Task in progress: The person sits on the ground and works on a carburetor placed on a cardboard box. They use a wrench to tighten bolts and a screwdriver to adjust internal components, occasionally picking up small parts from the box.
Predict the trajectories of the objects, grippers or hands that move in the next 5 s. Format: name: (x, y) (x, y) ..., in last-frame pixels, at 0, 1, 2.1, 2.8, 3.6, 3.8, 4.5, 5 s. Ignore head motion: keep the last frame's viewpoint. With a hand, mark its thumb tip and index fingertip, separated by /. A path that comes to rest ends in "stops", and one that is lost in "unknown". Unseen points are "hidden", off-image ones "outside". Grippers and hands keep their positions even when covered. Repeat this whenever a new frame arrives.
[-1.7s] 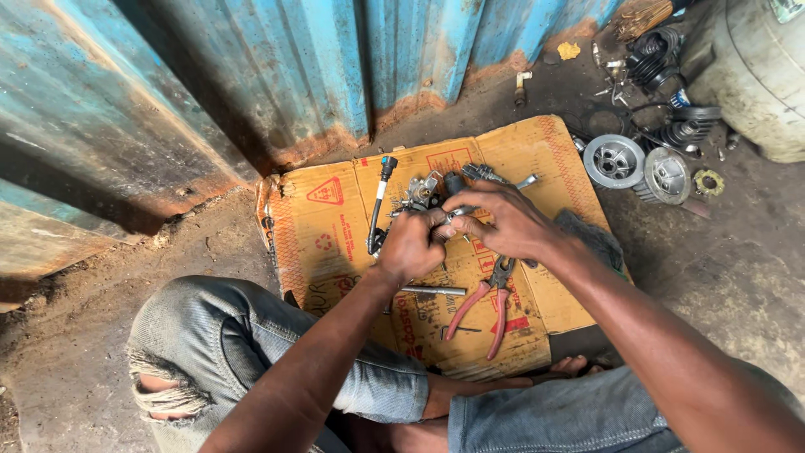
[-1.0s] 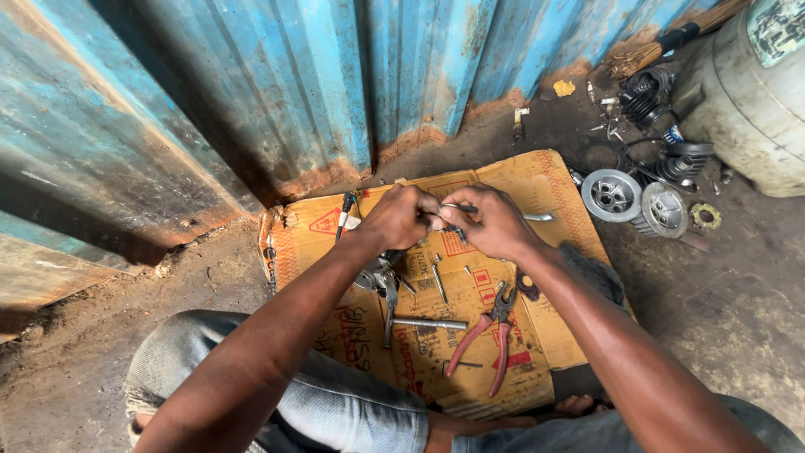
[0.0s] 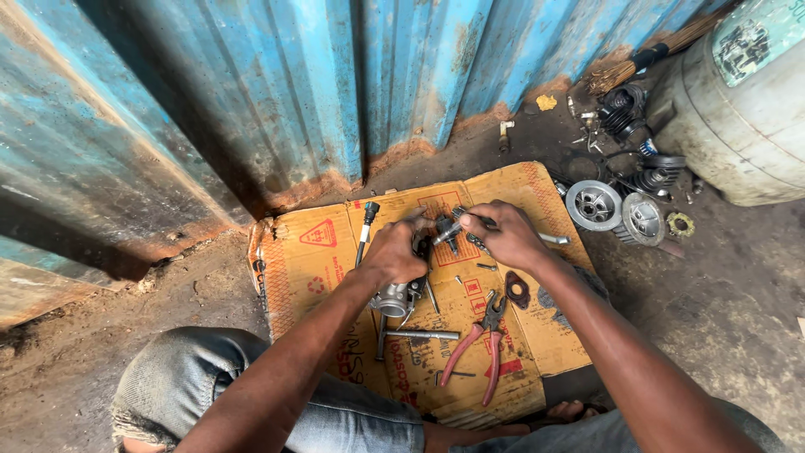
metal carburetor with black hose: (399, 287) (418, 286) (418, 258) (424, 258) (414, 265) (414, 266) (411, 249) (415, 250)
silver socket wrench: (506, 233) (457, 310) (507, 252) (453, 243) (502, 244) (492, 186) (485, 187) (498, 201)
left hand: (412, 266)/(432, 222) (443, 262)/(432, 250) (442, 256)/(441, 237) (431, 248)/(413, 225) (431, 256)/(438, 245) (430, 256)/(420, 250) (427, 268)/(418, 215) (429, 255)/(408, 242)
right hand: (457, 221)/(464, 218) (455, 230)/(452, 236) (456, 241)/(456, 241) (454, 239)/(454, 244) (458, 243)/(459, 244) (468, 246)/(451, 237) (454, 251)/(460, 224) (452, 252)/(468, 224)

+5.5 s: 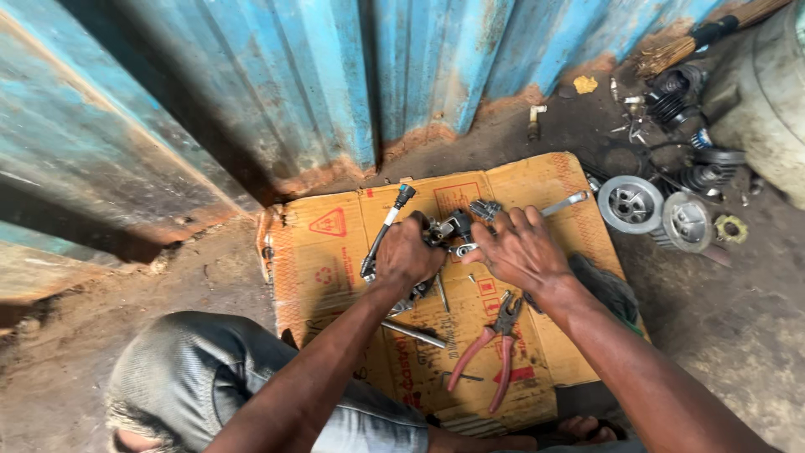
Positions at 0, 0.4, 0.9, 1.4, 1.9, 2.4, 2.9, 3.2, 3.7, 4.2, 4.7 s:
metal carburetor with black hose: (421, 258) (422, 259) (423, 268) (415, 279) (417, 273) (424, 267) (425, 268) (422, 279) (417, 279) (412, 290) (368, 259)
silver socket wrench: (527, 220) (530, 231) (536, 258) (539, 256) (509, 245) (517, 251) (520, 275) (536, 283) (546, 292) (592, 379) (583, 379)
left hand: (437, 254)/(421, 235) (437, 250)/(419, 227) (437, 254)/(423, 236) (455, 263)/(432, 223) (454, 256)/(432, 226) (435, 251)/(431, 227) (436, 252)/(431, 235) (434, 256)/(430, 224) (433, 260)/(429, 227) (429, 254)/(420, 238) (366, 203)/(372, 210)
right hand: (465, 255)/(483, 230) (465, 255)/(487, 233) (460, 260)/(483, 232) (460, 257)/(483, 228) (495, 239)/(517, 218) (497, 251)/(522, 236) (501, 266)/(527, 256) (493, 259)/(504, 246) (448, 277)/(450, 263) (521, 302)/(521, 320) (452, 291)/(448, 279)

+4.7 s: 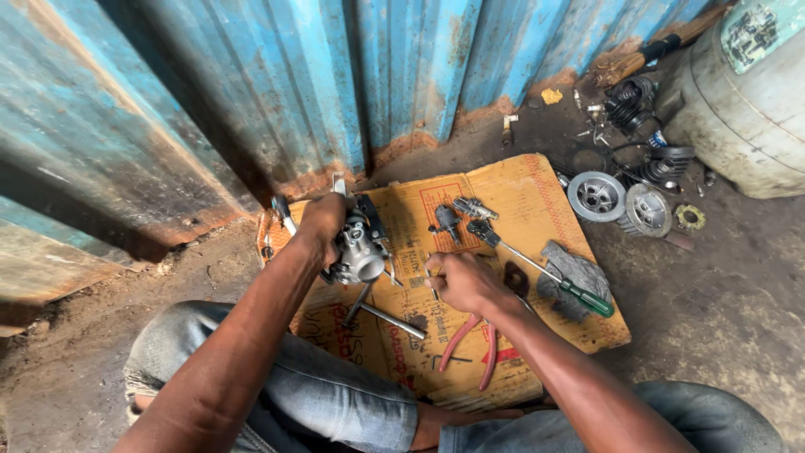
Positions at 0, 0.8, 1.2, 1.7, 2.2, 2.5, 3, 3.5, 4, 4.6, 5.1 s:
metal carburetor with black hose: (356, 245) (342, 250) (403, 274) (369, 245) (369, 245) (369, 245) (369, 245) (383, 272) (386, 274) (379, 266) (401, 264)
silver socket wrench: (544, 331) (519, 318) stops
small metal fitting: hidden (449, 251) (473, 256) (458, 257) (439, 252) (441, 250) (455, 254) (462, 265) hidden hidden hidden
left hand: (353, 199)/(359, 206) (340, 207)/(348, 212) (413, 247)/(385, 228) (441, 266)/(439, 246) (420, 263)/(430, 256) (429, 256)/(437, 244) (422, 269)/(433, 257) (395, 233)/(403, 235) (396, 233)/(404, 236) (364, 230)/(374, 221) (388, 215)/(395, 209)
right hand: (435, 278)/(430, 268) (450, 244)/(447, 250) (480, 250)/(471, 255) (464, 252)/(455, 252) (446, 254)/(441, 246) (449, 251)/(445, 246) (463, 248)/(458, 250) (467, 264)/(469, 262) (467, 266)/(470, 262) (392, 286)/(399, 264) (428, 278)/(430, 260)

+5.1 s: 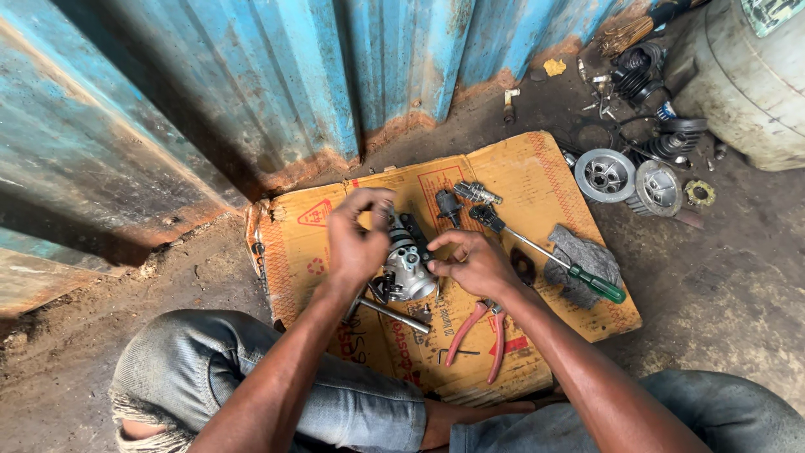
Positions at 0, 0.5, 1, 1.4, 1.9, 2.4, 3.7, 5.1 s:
left hand: (385, 207)/(393, 201) (379, 208)/(390, 210) (329, 208)/(332, 203) (391, 222)/(397, 214) (386, 215)/(391, 210) (386, 216)/(393, 215) (393, 220)/(395, 213) (380, 210)/(395, 214)
right hand: (430, 270)/(432, 252) (433, 272)/(441, 263) (449, 266)/(454, 249) (469, 245)/(452, 237) (454, 243)/(447, 230) (454, 244)/(442, 226) (451, 249)/(444, 243) (457, 257)/(439, 249)

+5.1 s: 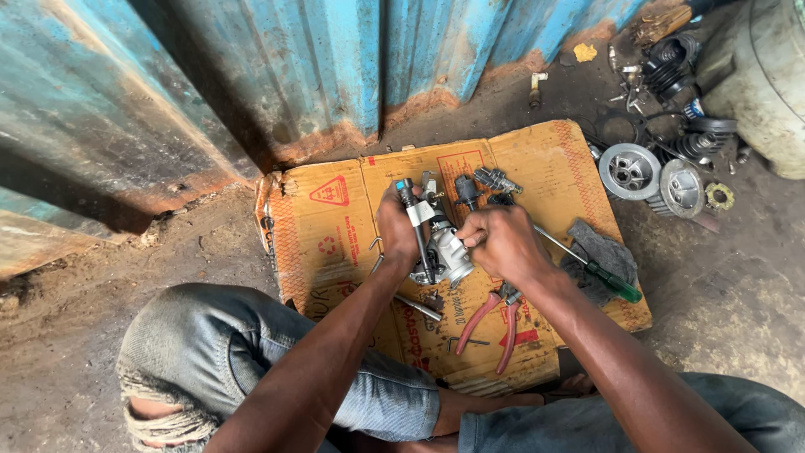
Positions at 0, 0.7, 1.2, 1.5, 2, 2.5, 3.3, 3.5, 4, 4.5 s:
metal carburetor with black hose: (439, 245) (438, 249) (436, 250) (433, 247) (433, 244) (423, 242) (431, 251) (445, 247) stops
left hand: (402, 188)/(418, 194) (413, 203)/(414, 199) (408, 201)/(411, 197) (398, 192)/(400, 190) (411, 191)/(403, 196) (347, 193)/(364, 201) (432, 270)/(450, 237) (446, 253)/(454, 232) (457, 252)/(458, 229) (457, 255)/(459, 229)
right hand: (480, 243)/(462, 234) (472, 238)/(467, 237) (464, 238)/(458, 239) (456, 220)/(452, 216) (424, 190)/(419, 185) (495, 242)/(486, 244) (484, 237)/(477, 233) (483, 236)/(476, 234) (477, 229)/(472, 236) (477, 237)/(472, 234)

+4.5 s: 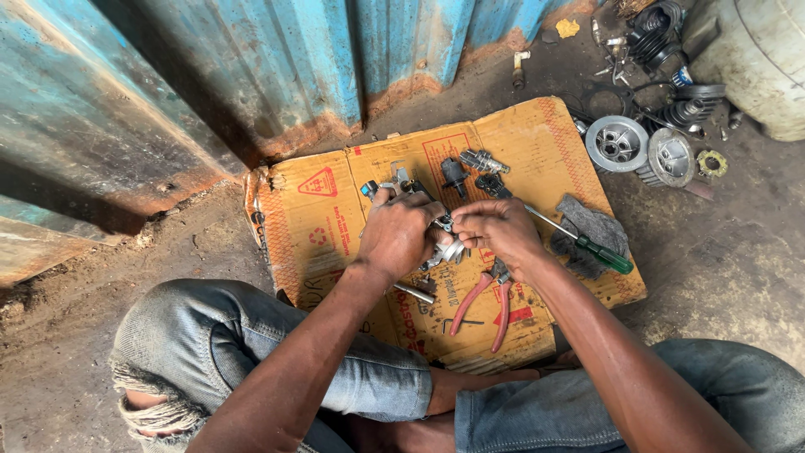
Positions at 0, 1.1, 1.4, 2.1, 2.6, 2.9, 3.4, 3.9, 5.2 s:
green-handled screwdriver: (575, 238) (575, 238) (575, 238) (573, 242) (535, 221) (533, 215) (532, 202) (529, 198) (547, 205)
left hand: (440, 239)/(440, 214) (435, 238)/(439, 218) (436, 237)/(441, 213) (438, 241)/(441, 215) (430, 242)/(438, 213) (427, 243)/(441, 215) (434, 240)/(447, 219) (435, 243)/(447, 221) (430, 240)/(443, 193)
right hand: (460, 221)/(457, 218) (455, 224)/(452, 217) (454, 216)/(451, 212) (527, 223)/(524, 216) (473, 227)/(468, 216) (461, 224)/(460, 214) (467, 223)/(463, 215) (464, 225)/(462, 220) (438, 224)/(441, 212)

